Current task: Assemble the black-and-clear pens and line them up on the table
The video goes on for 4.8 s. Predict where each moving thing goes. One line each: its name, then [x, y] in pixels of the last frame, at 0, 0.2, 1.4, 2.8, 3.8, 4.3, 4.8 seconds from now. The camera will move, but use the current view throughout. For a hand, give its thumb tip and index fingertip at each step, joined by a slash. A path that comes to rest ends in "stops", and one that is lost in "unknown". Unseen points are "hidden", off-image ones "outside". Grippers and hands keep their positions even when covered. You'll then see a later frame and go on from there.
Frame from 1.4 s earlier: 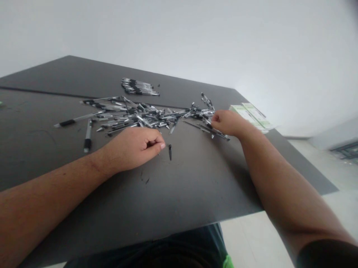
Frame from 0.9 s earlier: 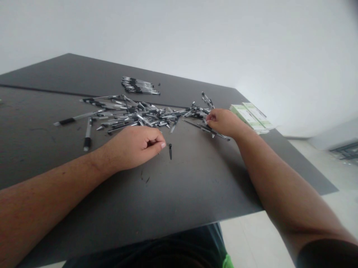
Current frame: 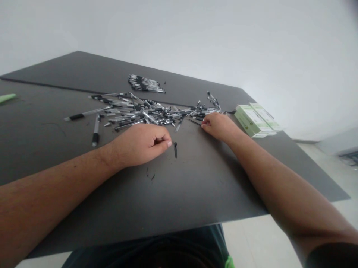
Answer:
clear pen barrel with black grip: hidden hidden [195, 127] [205, 118] stops
thin ink refill: [196, 122] [197, 123] [180, 136] [172, 121] stops
left hand: [168, 142]/[165, 146] [168, 142]/[165, 146] [166, 136]/[165, 139] [155, 122]/[153, 127] stops
right hand: [204, 125]/[203, 126] [205, 125]/[204, 128] [192, 135]/[192, 127] [208, 120]/[203, 120] stops

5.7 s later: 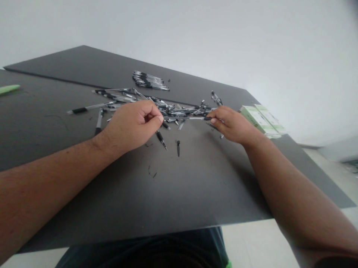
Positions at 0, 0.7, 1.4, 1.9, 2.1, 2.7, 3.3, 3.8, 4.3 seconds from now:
clear pen barrel with black grip: [208, 118] [208, 118] [208, 118] [207, 119] [207, 118] [198, 126] [185, 134] [186, 135] [195, 123]
thin ink refill: [176, 119] [176, 119] [176, 119] [177, 120] [176, 119] [179, 126] [175, 134] hidden hidden
left hand: [159, 120]/[157, 123] [159, 120]/[156, 124] [159, 118]/[156, 123] [159, 119]/[156, 124] [159, 119]/[156, 124] [164, 128]/[163, 130] [170, 134]/[169, 139] [171, 136]/[170, 137] [143, 111]/[145, 110]
right hand: [211, 120]/[205, 120] [211, 120]/[206, 121] [211, 120]/[206, 120] [211, 121]/[205, 120] [211, 120]/[205, 120] [202, 128]/[195, 127] [191, 137]/[188, 137] [190, 138]/[188, 138] [198, 128]/[196, 127]

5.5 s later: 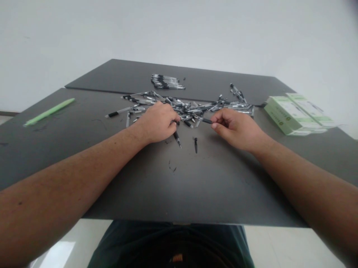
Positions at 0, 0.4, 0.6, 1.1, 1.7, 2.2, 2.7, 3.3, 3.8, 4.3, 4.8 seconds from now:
clear pen barrel with black grip: [209, 121] [210, 121] [210, 122] [209, 123] [208, 125] [208, 125] [207, 126] [207, 125] [206, 127] [202, 131] [203, 131]
small silver pen tip: hidden hidden hidden hidden hidden hidden hidden [187, 121] [190, 125] [192, 128] [191, 129]
left hand: [174, 123]/[178, 122] [165, 112]/[170, 111] [161, 113]/[164, 114] [164, 126]/[165, 127] [165, 126]/[166, 128] [161, 130]/[161, 133] [166, 122]/[166, 125] [185, 121]/[183, 121] [186, 126]/[185, 124] [187, 128]/[188, 129] [187, 129]/[187, 129]
right hand: [214, 127]/[212, 126] [215, 126]/[213, 126] [214, 127]/[212, 126] [213, 128]/[213, 127] [213, 130]/[212, 129] [213, 130]/[211, 129] [212, 130]/[211, 130] [213, 129]/[211, 129] [211, 131]/[209, 131] [209, 133]/[203, 134] [207, 133]/[206, 137]

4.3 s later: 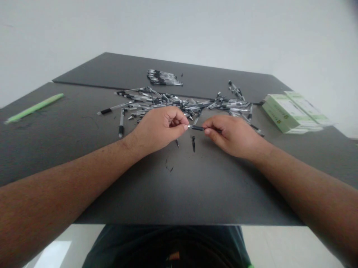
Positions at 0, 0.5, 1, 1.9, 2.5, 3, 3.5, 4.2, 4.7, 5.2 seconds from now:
clear pen barrel with black grip: [200, 129] [201, 129] [200, 130] [200, 130] [205, 131] [201, 129] [201, 130] [201, 130] [202, 131] [212, 114]
left hand: [185, 127]/[185, 127] [184, 127]/[185, 128] [184, 128]/[186, 129] [185, 128]/[186, 130] [186, 129]/[187, 129] [186, 129]/[186, 129] [186, 129]/[185, 130] [186, 128]/[185, 130] [186, 129]/[186, 131] [163, 103]/[164, 101]
right hand: [207, 131]/[201, 132] [205, 131]/[204, 135] [204, 133]/[204, 135] [204, 133]/[205, 137] [207, 135]/[204, 133] [206, 133]/[204, 134] [206, 133]/[204, 135] [204, 134]/[204, 136] [204, 135]/[204, 137] [213, 118]/[215, 120]

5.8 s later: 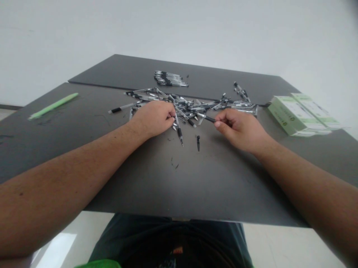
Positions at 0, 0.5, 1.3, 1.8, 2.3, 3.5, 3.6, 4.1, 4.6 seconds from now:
clear pen barrel with black grip: [211, 119] [211, 120] [211, 120] [211, 120] [210, 121] [208, 126] stops
clear pen cap with black clip: hidden hidden [170, 112] [188, 114] [190, 115] [195, 124] stops
left hand: [171, 119]/[173, 118] [168, 120]/[168, 120] [167, 117]/[167, 117] [186, 116]/[182, 112] [184, 115]/[184, 112] [191, 127]/[191, 125] stops
right hand: [215, 124]/[215, 126] [215, 125]/[214, 126] [215, 125]/[215, 126] [216, 125]/[214, 126] [215, 125]/[214, 127] [213, 129]/[211, 131] stops

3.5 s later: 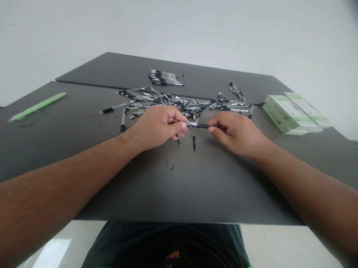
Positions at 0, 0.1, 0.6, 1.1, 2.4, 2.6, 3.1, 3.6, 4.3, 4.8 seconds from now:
clear pen barrel with black grip: [204, 127] [204, 127] [204, 128] [203, 125] [206, 114] [202, 116] [219, 107] [175, 87] [168, 86] [170, 87]
left hand: [186, 127]/[187, 126] [187, 127]/[186, 126] [187, 127]/[186, 128] [187, 126]/[185, 125] [176, 101]/[172, 116] [178, 104]/[172, 118] [183, 112]/[174, 126] [190, 117]/[175, 130] [193, 122]/[182, 132] [192, 123]/[180, 133]
right hand: [209, 130]/[207, 131] [209, 130]/[208, 131] [208, 130]/[208, 132] [208, 130]/[207, 132] [219, 121]/[211, 116] [216, 120]/[211, 119] [227, 111]/[225, 112] [187, 88]/[187, 90] [179, 87]/[180, 87] [183, 81]/[184, 82]

